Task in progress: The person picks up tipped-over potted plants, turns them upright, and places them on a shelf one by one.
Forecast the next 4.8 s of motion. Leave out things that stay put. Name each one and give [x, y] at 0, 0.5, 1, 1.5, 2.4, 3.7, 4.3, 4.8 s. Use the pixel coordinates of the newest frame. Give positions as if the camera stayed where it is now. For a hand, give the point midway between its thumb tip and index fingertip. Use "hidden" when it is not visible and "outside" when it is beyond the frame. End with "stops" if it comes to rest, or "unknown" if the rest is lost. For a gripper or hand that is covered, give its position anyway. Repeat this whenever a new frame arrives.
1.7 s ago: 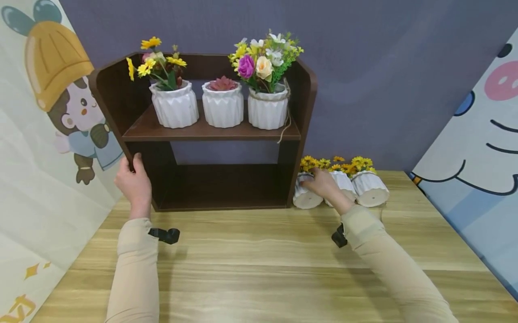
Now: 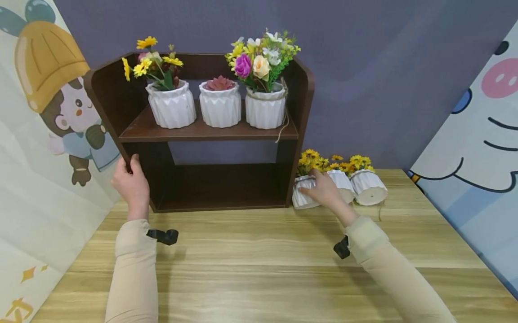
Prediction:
white ribbed pot with yellow flowers: [306, 188] [309, 193] [315, 204] [319, 208] [319, 209] [317, 209] [312, 214] [299, 216]
right hand: [307, 182] [313, 193] [323, 211] [330, 219] [322, 205] [323, 205] [317, 209] [303, 214]

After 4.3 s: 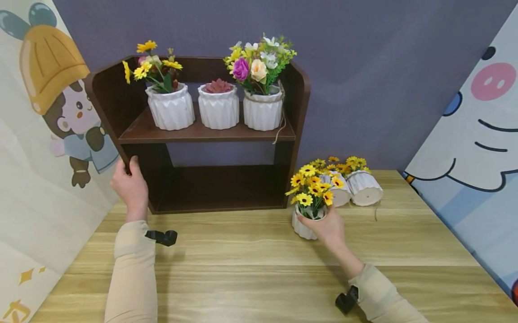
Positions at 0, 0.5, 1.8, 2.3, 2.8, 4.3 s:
white ribbed pot with yellow flowers: [309, 214] [297, 216] [257, 212] [249, 203] [238, 200] [210, 190]
right hand: [314, 209] [300, 214] [258, 208] [248, 200] [238, 197] [206, 186]

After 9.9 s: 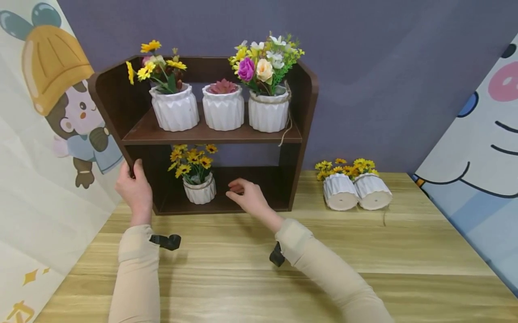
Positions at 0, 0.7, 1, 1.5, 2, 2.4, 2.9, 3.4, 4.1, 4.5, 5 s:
right hand: [228, 190] [246, 202] [255, 206] [273, 210] [299, 208] [318, 198] [332, 185] [338, 180] stops

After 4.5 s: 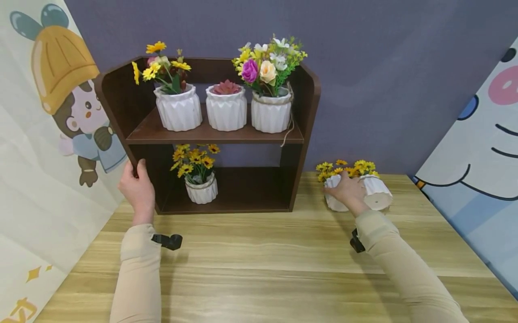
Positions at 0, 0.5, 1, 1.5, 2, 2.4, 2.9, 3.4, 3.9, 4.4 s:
white ribbed pot with yellow flowers: [338, 189] [338, 190] [336, 189] [334, 189] [333, 193] [335, 197] [339, 200] stops
right hand: [338, 180] [339, 182] [339, 185] [338, 190] [339, 195] [342, 199] [347, 207] [349, 210] [344, 199] [344, 200]

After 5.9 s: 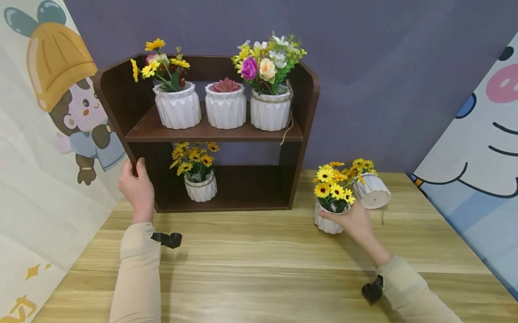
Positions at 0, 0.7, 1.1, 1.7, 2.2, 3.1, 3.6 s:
white ribbed pot with yellow flowers: [333, 210] [320, 218] [312, 221] [295, 225] [277, 226] [255, 207] [250, 199]
right hand: [334, 205] [323, 218] [313, 221] [294, 224] [276, 225] [254, 204] [249, 194]

